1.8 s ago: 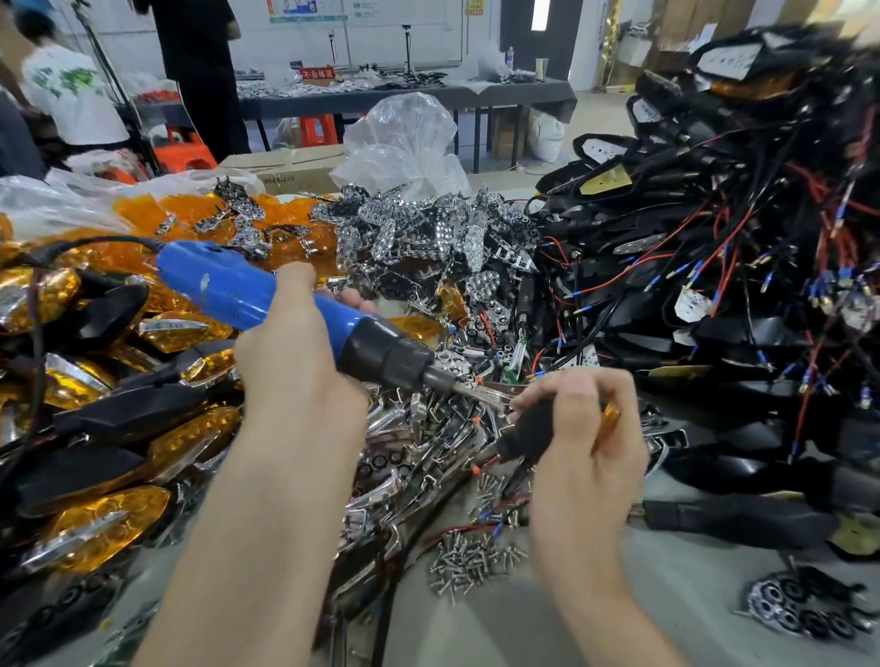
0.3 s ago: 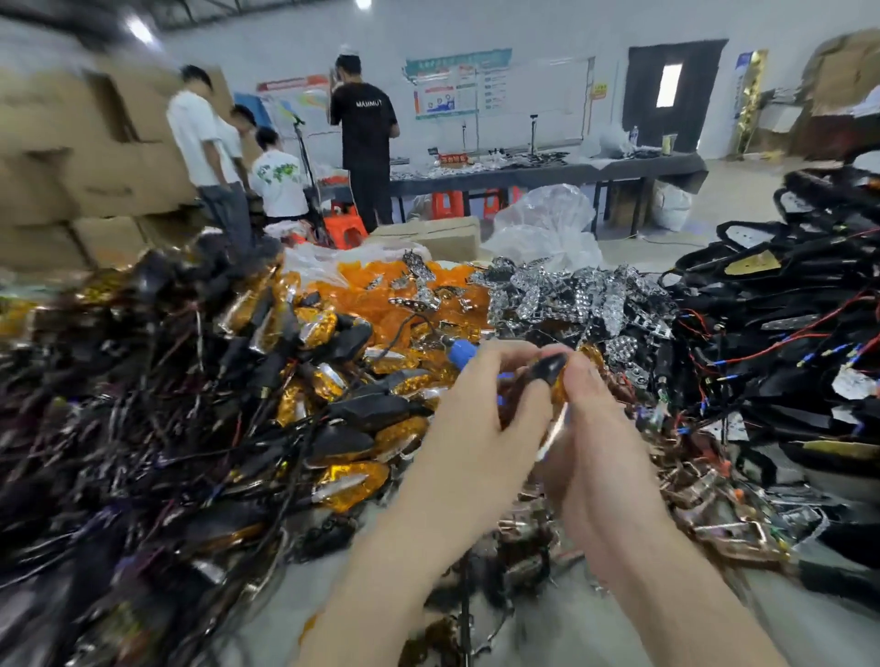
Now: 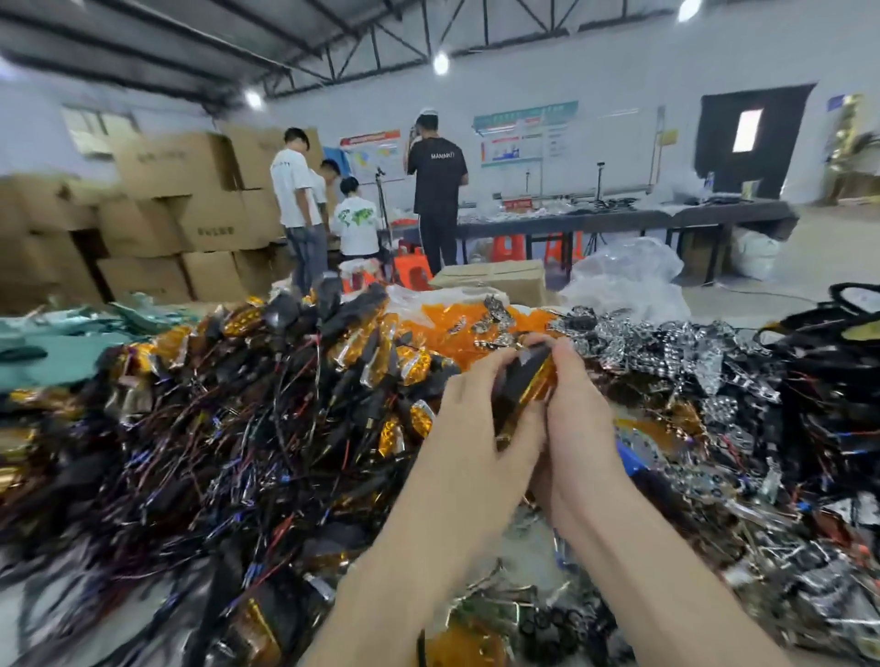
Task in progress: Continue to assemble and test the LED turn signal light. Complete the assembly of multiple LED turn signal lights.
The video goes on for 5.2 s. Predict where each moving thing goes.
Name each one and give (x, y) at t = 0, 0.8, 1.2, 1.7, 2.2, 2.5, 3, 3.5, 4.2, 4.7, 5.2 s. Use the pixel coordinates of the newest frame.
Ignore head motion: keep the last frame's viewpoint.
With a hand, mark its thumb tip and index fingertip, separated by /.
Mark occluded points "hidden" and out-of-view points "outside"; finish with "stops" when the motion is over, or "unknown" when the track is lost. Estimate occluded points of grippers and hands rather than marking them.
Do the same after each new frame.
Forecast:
assembled amber turn signal: (524, 385) (356, 297) hidden hidden hidden hidden hidden hidden hidden hidden hidden
chrome multi-hole reflector: hidden hidden hidden hidden hidden hidden (736, 455) (730, 471) (691, 500) (694, 518) (686, 525)
left hand: (542, 403)/(541, 346) (339, 286)/(337, 275) (398, 271)/(400, 260) outside/(716, 633) (631, 557)/(612, 532) (629, 537)/(618, 526) (629, 550)/(623, 531) (643, 528)/(625, 511) (705, 479)/(698, 497) (732, 511)/(720, 527) (730, 511)/(715, 527)
right hand: (552, 341)/(518, 345) (442, 277)/(440, 276) (520, 295)/(507, 295) (800, 485)/(776, 470) (733, 519)/(724, 477) (698, 480)/(694, 447) (754, 465)/(752, 449) (743, 470)/(755, 450) (699, 508)/(697, 494) outside outside

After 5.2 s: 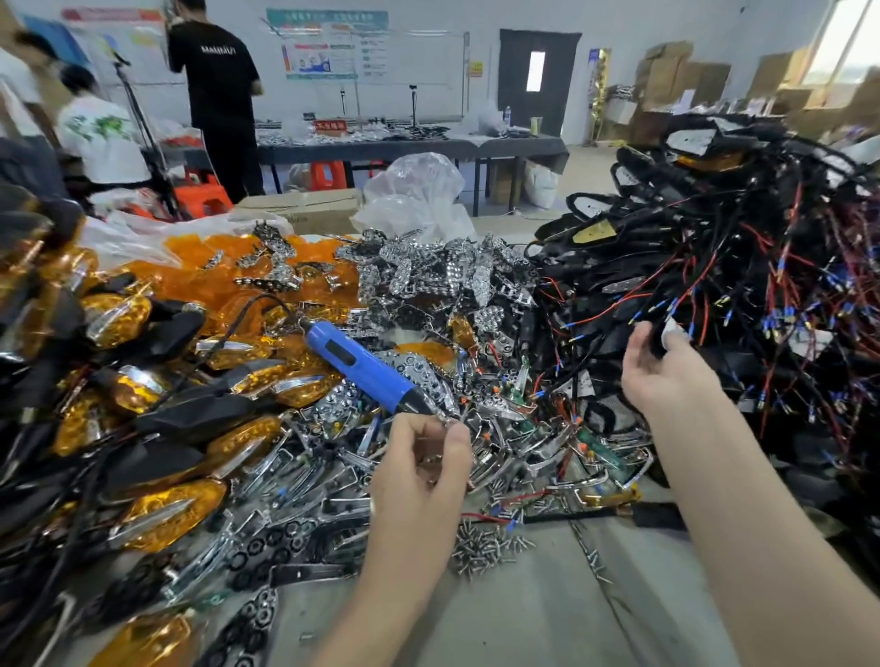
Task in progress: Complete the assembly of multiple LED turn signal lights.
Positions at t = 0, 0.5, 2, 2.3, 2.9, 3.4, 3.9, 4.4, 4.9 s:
chrome multi-hole reflector: (432, 451) hidden (407, 448) (387, 436) (411, 432) (400, 432) (403, 430) (445, 458) (479, 484)
black signal housing with LED board and wires: (660, 338) (680, 352) (529, 388) (533, 395) (513, 410) (505, 409) (514, 406) (494, 415) (480, 425)
left hand: (468, 427)/(460, 445) (460, 426)/(461, 449) (413, 435)/(443, 404) (384, 383)/(398, 371) (455, 422)/(453, 399) (444, 414)/(441, 401) (444, 414)/(447, 403) (465, 439)/(465, 418) (481, 484)/(494, 436)
right hand: (665, 326)/(657, 325) (683, 332)/(670, 333) (542, 373)/(526, 399) (553, 380)/(519, 392) (534, 387)/(498, 395) (526, 391)/(487, 399) (538, 384)/(501, 370) (516, 397)/(480, 378) (501, 412)/(456, 399)

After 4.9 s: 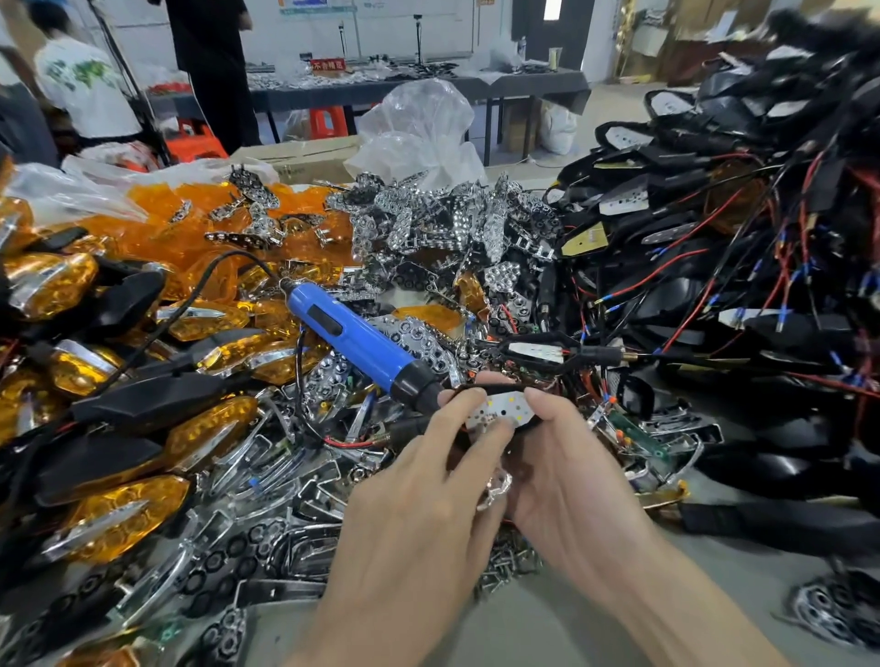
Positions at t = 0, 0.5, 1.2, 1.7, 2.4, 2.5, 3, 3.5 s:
chrome multi-hole reflector: (492, 487) (489, 487) (430, 463) (460, 455) (392, 448) (385, 443) (372, 441) (378, 444)
black signal housing with LED board and wires: (495, 413) (495, 414) (497, 418) (500, 421) (523, 400) stops
left hand: (495, 489)/(511, 426) (495, 483)/(514, 418) (462, 422)/(463, 417) (483, 438)/(474, 414) (419, 438)/(423, 407) (414, 438)/(419, 408) (403, 427)/(407, 417) (411, 435)/(410, 426)
right hand: (522, 398)/(465, 378) (516, 398)/(456, 388) (519, 390)/(463, 388) (509, 395)/(467, 386) (549, 376)/(505, 365) stops

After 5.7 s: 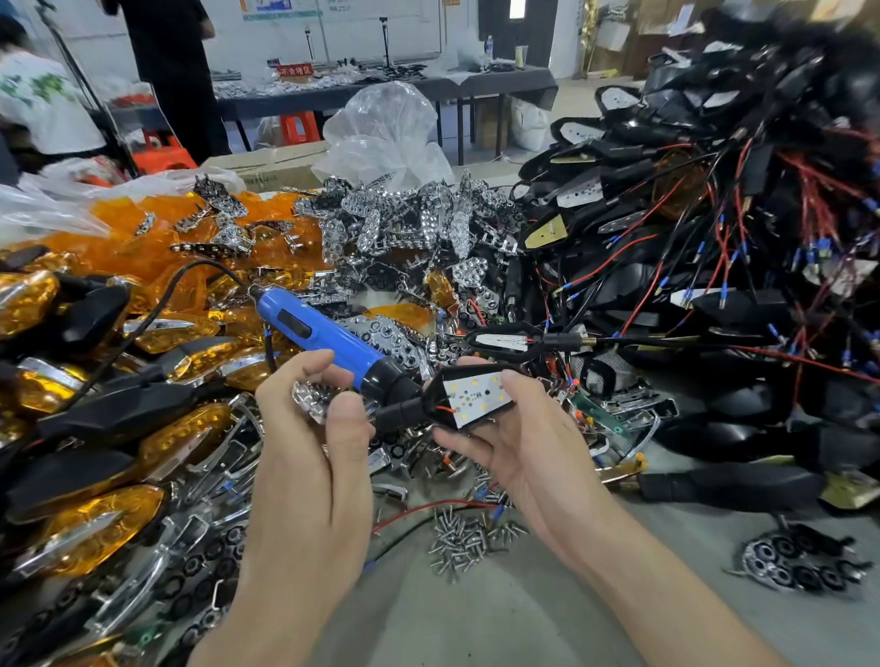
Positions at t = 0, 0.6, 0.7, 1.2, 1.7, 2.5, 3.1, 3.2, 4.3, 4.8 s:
chrome multi-hole reflector: (315, 402) (331, 396) (339, 397) (346, 426) (335, 439) (343, 456) (261, 429) (290, 439) (412, 430) (428, 434)
black signal housing with LED board and wires: (467, 397) (463, 397) (463, 396) (463, 403) (498, 382) (501, 381) (489, 387) (482, 394) (475, 404) (466, 408)
left hand: (354, 402)/(345, 358) (376, 398)/(343, 335) (383, 402)/(350, 338) (370, 426)/(378, 400) (363, 424)/(367, 439) (372, 431)/(376, 444) (290, 387)/(319, 392) (315, 394)/(350, 392) (464, 471)/(436, 363) (463, 464)/(423, 371)
right hand: (494, 373)/(453, 371) (492, 371)/(450, 371) (492, 372)/(450, 370) (492, 370)/(446, 375) (524, 358)/(492, 357) (524, 356)/(490, 354) (521, 362)/(483, 362) (514, 364)/(472, 362) (509, 372)/(463, 371) (498, 380)/(460, 371)

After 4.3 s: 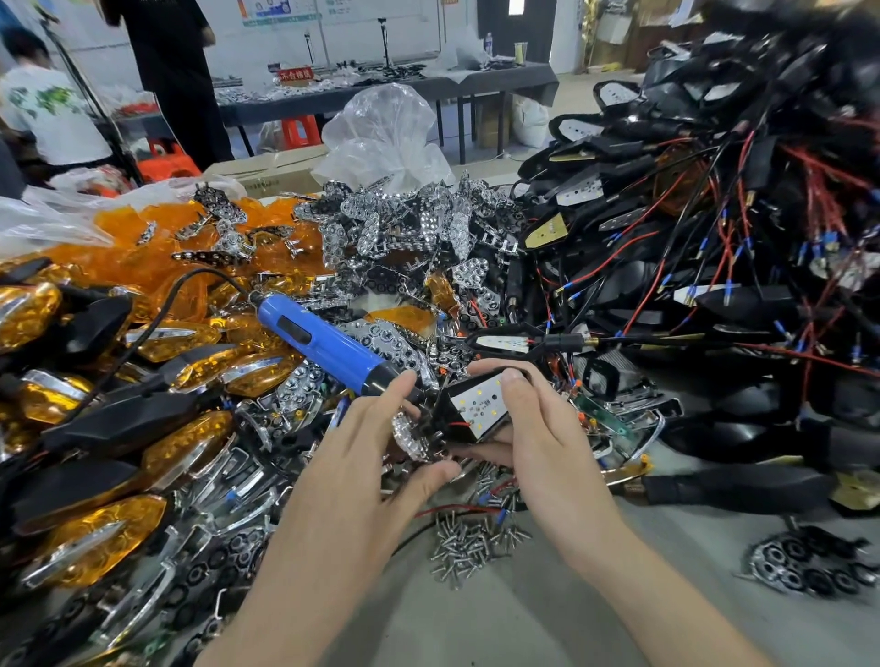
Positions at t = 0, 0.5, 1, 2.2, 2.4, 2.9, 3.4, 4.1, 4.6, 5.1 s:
chrome multi-hole reflector: (410, 436) (428, 439) (449, 430) (456, 413) (460, 415) (458, 416) (456, 416) (537, 375) stops
black signal housing with LED board and wires: (474, 407) (464, 412) (455, 406) (453, 407) (456, 412) (454, 415) (452, 415) (519, 383) stops
left hand: (463, 477)/(433, 367) (462, 470)/(421, 375) (455, 456)/(423, 376) (460, 447)/(452, 361) (429, 420)/(459, 371) (423, 426)/(448, 377) (417, 428)/(442, 379) (435, 445)/(433, 437) (415, 442)/(422, 446) (417, 439)/(422, 429)
right hand: (509, 375)/(462, 373) (496, 383)/(458, 374) (483, 395)/(444, 379) (490, 366)/(438, 371) (497, 365)/(441, 375) (485, 364)/(439, 374) (492, 368)/(435, 379) (577, 333)/(523, 344) (567, 328)/(508, 343) (564, 327)/(508, 341)

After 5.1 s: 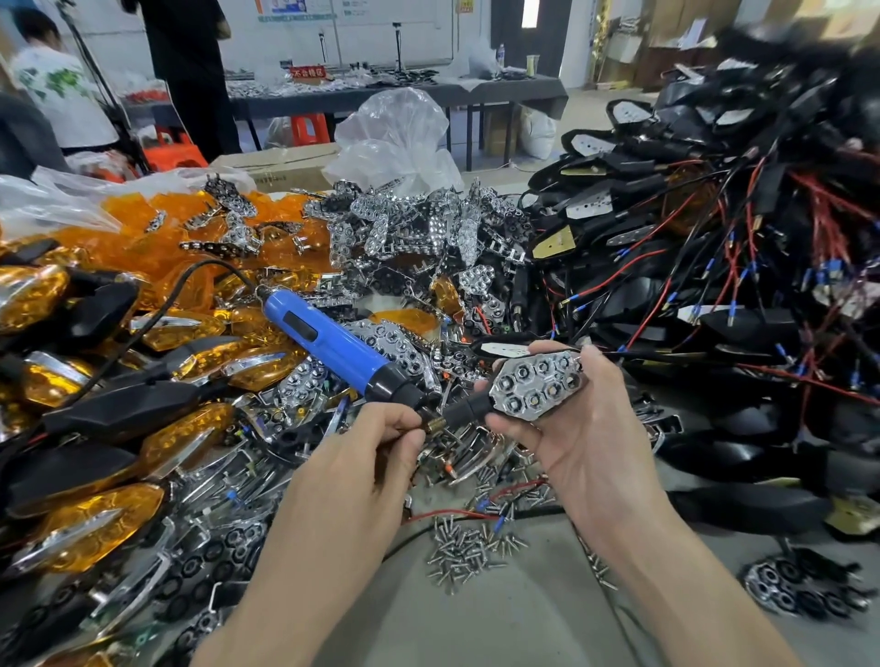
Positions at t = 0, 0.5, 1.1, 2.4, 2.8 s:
left hand: (421, 441)/(425, 432) (412, 436)/(422, 433) stops
right hand: (571, 338)/(515, 349) (573, 339)/(511, 351) (572, 337)/(515, 350) (487, 391)/(510, 353) (490, 388)/(501, 351)

